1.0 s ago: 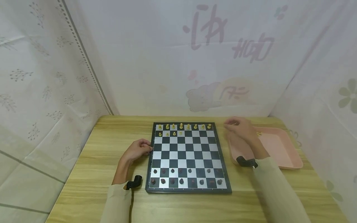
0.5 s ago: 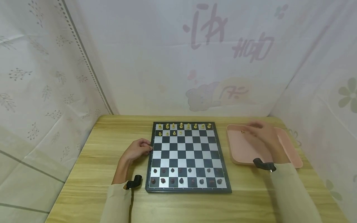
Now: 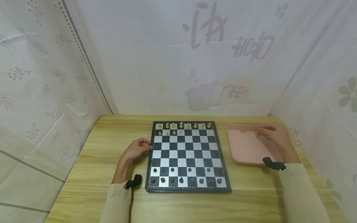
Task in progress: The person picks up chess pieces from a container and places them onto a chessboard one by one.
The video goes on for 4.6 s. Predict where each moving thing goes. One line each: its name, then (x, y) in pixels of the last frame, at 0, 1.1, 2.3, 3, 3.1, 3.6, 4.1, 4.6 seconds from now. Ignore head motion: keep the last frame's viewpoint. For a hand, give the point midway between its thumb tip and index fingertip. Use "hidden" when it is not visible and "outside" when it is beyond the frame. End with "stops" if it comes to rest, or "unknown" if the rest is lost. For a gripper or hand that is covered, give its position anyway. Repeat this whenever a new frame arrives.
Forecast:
gold chess pawn: (258, 136) (256, 135) (248, 131) (240, 127) (239, 127) (229, 125) (215, 125) (205, 126)
right hand: (266, 128) (263, 136) (257, 131) (247, 129) (245, 128) (234, 126) (221, 126) (211, 126)

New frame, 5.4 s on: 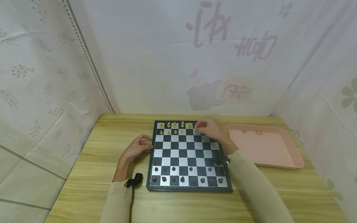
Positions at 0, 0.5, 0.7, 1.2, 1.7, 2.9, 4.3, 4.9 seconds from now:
gold chess pawn: (195, 128) (191, 129) (190, 129) (189, 132) stops
right hand: (202, 129) (197, 130) (197, 130) (198, 130) (214, 125) (254, 128) (253, 134) (251, 134)

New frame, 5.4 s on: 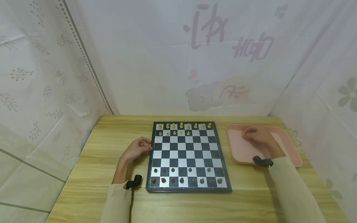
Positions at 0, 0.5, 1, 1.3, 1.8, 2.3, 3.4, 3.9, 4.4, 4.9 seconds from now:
gold chess pawn: (243, 133) (242, 131) (234, 125) (227, 123) (220, 122) (212, 123) (201, 129) (198, 129) (197, 130) (196, 133)
right hand: (250, 135) (249, 132) (240, 128) (233, 124) (226, 124) (218, 125) (206, 129) (204, 130) (202, 131) (206, 129)

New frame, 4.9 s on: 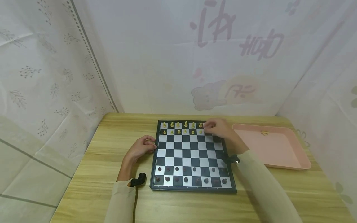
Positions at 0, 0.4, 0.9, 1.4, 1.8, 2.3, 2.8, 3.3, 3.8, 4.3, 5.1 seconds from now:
gold chess pawn: (266, 133) (266, 133) hidden hidden hidden (263, 134) (263, 134) (262, 135) (259, 133) (254, 131) (245, 128)
right hand: (211, 128) (230, 126) (258, 128) (272, 131) (272, 133) (271, 135) (271, 135) (269, 136) (267, 134) (261, 133) (251, 130)

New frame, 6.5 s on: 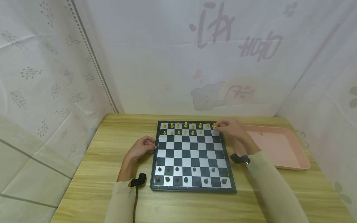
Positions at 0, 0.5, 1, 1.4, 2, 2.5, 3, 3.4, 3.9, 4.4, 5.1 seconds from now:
gold chess pawn: (214, 127) (208, 130) stops
gold chess pawn: (261, 134) (261, 134) (261, 134) (261, 134) (261, 134) (261, 134) (261, 134) (261, 135) (260, 136) (256, 131) (246, 126)
right hand: (221, 128) (214, 130) (230, 127) (254, 126) (272, 131) (270, 133) (271, 135) (269, 136) (268, 136) (263, 131) (253, 127)

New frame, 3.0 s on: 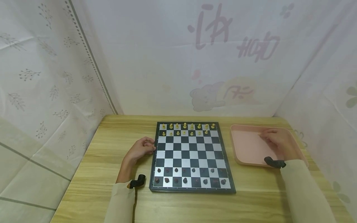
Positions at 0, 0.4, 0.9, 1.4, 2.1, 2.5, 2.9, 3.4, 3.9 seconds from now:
gold chess pawn: (260, 134) (260, 136) (258, 136) (254, 131) (245, 126) (237, 125) (229, 126) (222, 128) (216, 129)
right hand: (270, 135) (268, 137) (267, 137) (262, 132) (252, 128) (243, 126) (235, 127) (227, 128) (222, 130)

